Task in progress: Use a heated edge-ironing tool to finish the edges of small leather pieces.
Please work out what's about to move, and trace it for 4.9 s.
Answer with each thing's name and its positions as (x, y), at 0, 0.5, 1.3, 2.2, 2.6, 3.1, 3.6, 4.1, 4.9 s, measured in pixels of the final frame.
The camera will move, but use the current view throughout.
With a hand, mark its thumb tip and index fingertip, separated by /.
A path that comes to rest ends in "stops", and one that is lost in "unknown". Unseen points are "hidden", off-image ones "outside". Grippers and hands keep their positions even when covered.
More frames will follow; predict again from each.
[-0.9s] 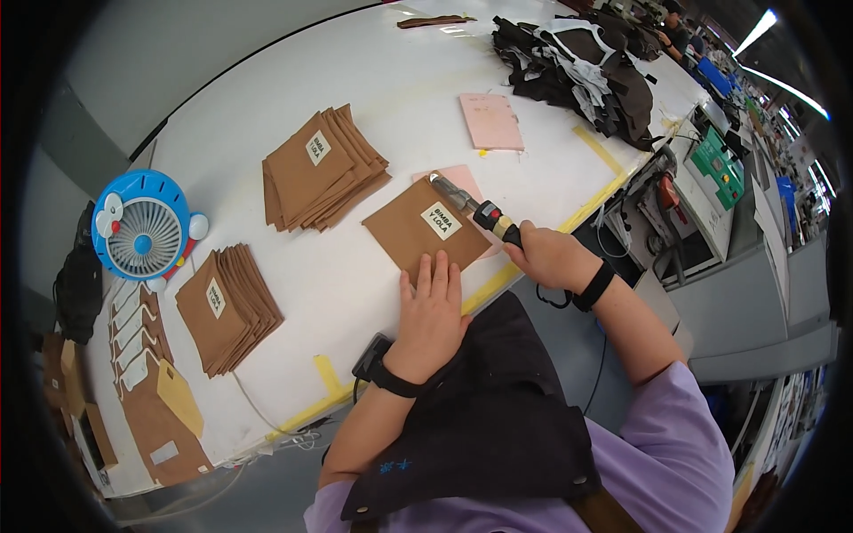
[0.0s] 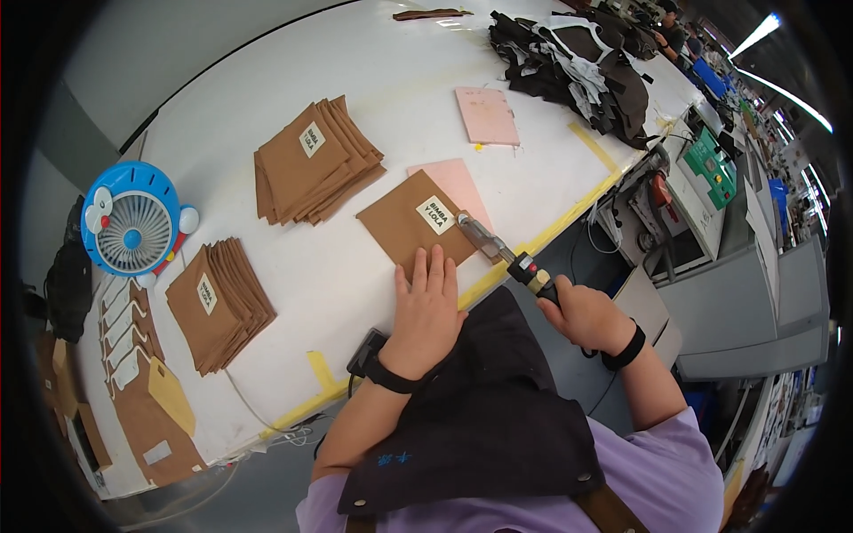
heated edge-ironing tool: (522, 268) (486, 225) (486, 218) (461, 200) (465, 190) (484, 188) stops
brown labeled leather piece: (417, 225) (417, 227) (422, 225) (429, 235) (419, 236) (274, 331) (208, 311) (211, 309) (203, 306)
left hand: (461, 312)/(448, 261) (459, 313)/(447, 262) (458, 317)/(448, 266) (396, 233)/(388, 199) (385, 217)/(377, 210) (253, 308)/(242, 288) (188, 285)/(185, 278) (202, 254)/(195, 238) (323, 199)/(316, 180)
right hand: (541, 301)/(560, 293) (508, 256)/(530, 258) (507, 247)/(527, 250) (485, 232)/(501, 241) (485, 216)/(489, 238) (500, 212)/(506, 231) (500, 212)/(504, 229) (501, 217)/(505, 232) (493, 218)/(496, 235)

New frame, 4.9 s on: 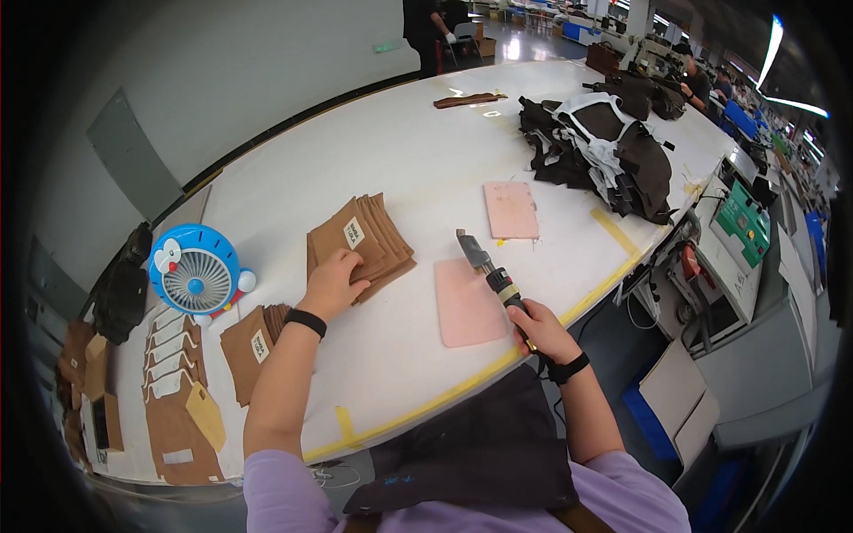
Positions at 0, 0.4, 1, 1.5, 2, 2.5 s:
heated edge-ironing tool: (498, 280) (499, 284) (499, 281) (502, 281) (505, 299) (489, 302)
brown labeled leather piece: (341, 244) (342, 242) (348, 249) (381, 255) (443, 311) (447, 310)
left hand: (363, 283)/(358, 266) (348, 265)/(347, 260) (372, 266)/(366, 266) (401, 267)/(397, 267) (474, 343)/(476, 337) (474, 362)/(475, 348)
right hand: (508, 308)/(512, 322) (508, 311)/(512, 325) (511, 308)/(517, 322) (511, 308)/(517, 323) (518, 331)/(523, 339) (501, 338)/(519, 332)

